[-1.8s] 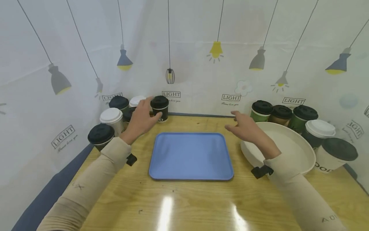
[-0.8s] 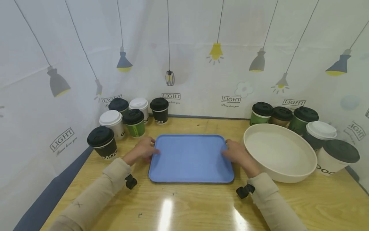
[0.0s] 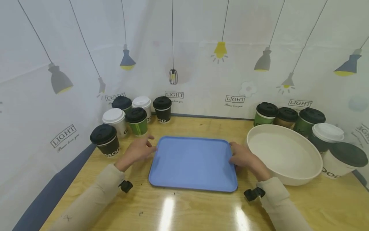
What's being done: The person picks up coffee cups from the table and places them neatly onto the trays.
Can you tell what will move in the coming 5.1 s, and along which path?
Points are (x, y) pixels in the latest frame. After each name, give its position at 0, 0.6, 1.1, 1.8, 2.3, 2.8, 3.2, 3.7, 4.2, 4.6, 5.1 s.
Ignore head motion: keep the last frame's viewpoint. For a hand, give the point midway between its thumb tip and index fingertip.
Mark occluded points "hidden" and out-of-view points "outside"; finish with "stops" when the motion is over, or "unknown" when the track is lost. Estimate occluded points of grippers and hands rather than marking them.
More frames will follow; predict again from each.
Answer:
navy cup with black lid: (106, 140) (106, 140) (105, 141) (122, 141) (144, 134) (160, 133) (167, 133) stops
left hand: (157, 141) (101, 126) (106, 132) (122, 130) (146, 124) (164, 123) (168, 124) (169, 126) (167, 126) (149, 121) (112, 120)

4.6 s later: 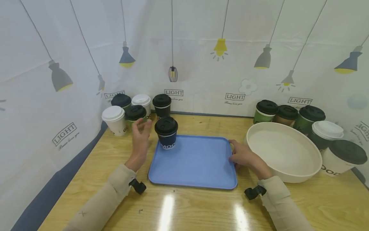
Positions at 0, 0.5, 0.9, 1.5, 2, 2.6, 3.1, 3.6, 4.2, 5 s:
white cup with white lid: (115, 121) (115, 121) (115, 121) (115, 121) (114, 121) (110, 126) (127, 135) (157, 145) (192, 142) (195, 134)
left hand: (148, 119) (111, 117) (111, 114) (116, 112) (116, 112) (113, 117) (131, 125) (160, 136) (195, 132) (197, 127)

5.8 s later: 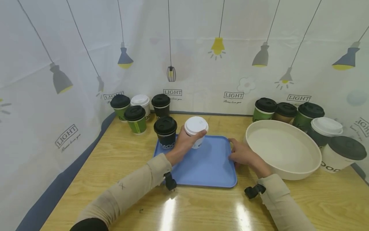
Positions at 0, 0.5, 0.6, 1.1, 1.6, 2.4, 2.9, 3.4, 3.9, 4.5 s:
green striped cup with black lid: (136, 119) (136, 119) (136, 119) (136, 119) (136, 119) (137, 119) (137, 123) (139, 136) (166, 148) (212, 152)
left hand: (198, 126) (196, 131) (194, 134) (178, 148) (140, 125) (140, 113) (140, 116) (143, 127) (169, 139) (215, 144)

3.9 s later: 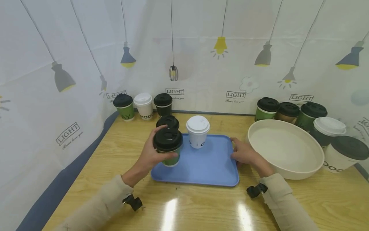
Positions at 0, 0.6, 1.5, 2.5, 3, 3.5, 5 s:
green striped cup with black lid: (168, 147) (215, 151) (225, 138) (225, 133) stops
left hand: (172, 138) (217, 143) (226, 133) (224, 132) (218, 144) (172, 134) (126, 101)

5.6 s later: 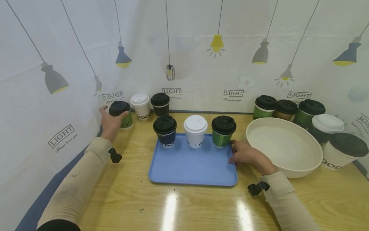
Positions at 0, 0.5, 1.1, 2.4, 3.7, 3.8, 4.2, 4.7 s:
green lettered cup with black lid: (122, 114) (121, 125) (135, 138) (161, 153) (163, 155) stops
left hand: (120, 108) (122, 118) (139, 130) (165, 145) (145, 142) (145, 137) (140, 117) (138, 103)

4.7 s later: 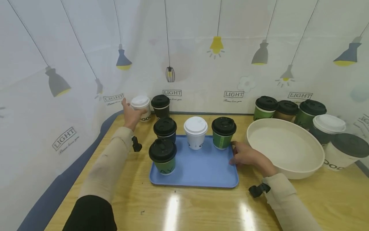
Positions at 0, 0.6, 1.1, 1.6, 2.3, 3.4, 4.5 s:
white cup with white lid: (141, 108) (140, 110) (139, 113) (136, 118) (135, 131) (152, 185) (196, 161)
left hand: (139, 104) (139, 106) (141, 109) (140, 113) (139, 125) (158, 179) (199, 154)

